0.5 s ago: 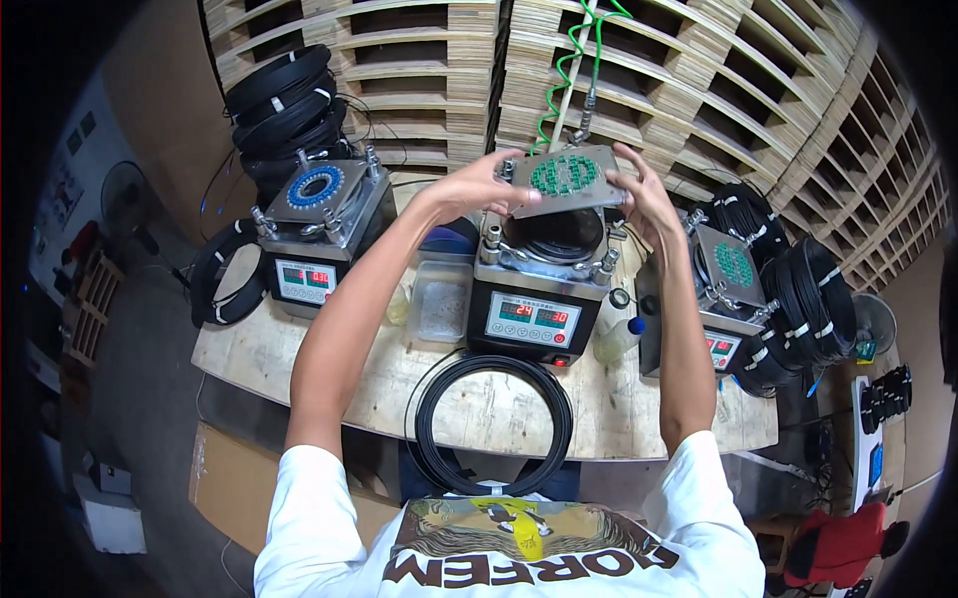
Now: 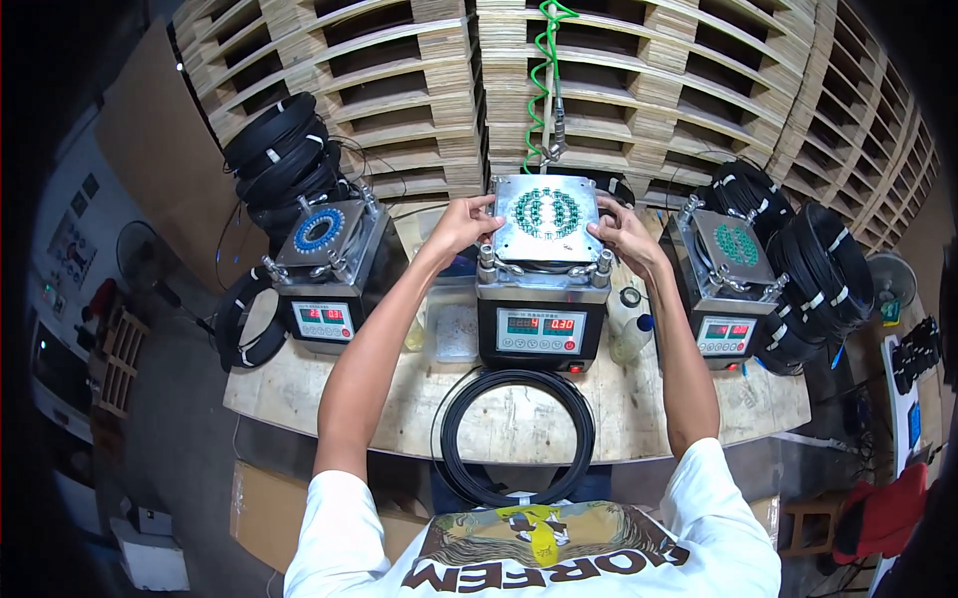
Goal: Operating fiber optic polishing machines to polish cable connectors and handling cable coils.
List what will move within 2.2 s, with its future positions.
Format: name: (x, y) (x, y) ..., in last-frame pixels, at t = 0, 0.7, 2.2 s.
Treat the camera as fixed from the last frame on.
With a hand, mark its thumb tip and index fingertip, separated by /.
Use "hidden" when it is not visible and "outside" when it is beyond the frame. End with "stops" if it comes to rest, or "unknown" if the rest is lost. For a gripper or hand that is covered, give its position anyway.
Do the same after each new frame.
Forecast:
black fiber cable coil: (516, 438) (516, 438) (483, 442)
left hand: (506, 221)/(493, 200) (500, 232)/(492, 217) (428, 402)/(401, 385)
right hand: (586, 226)/(591, 202) (582, 239)/(589, 219) (538, 393)/(554, 364)

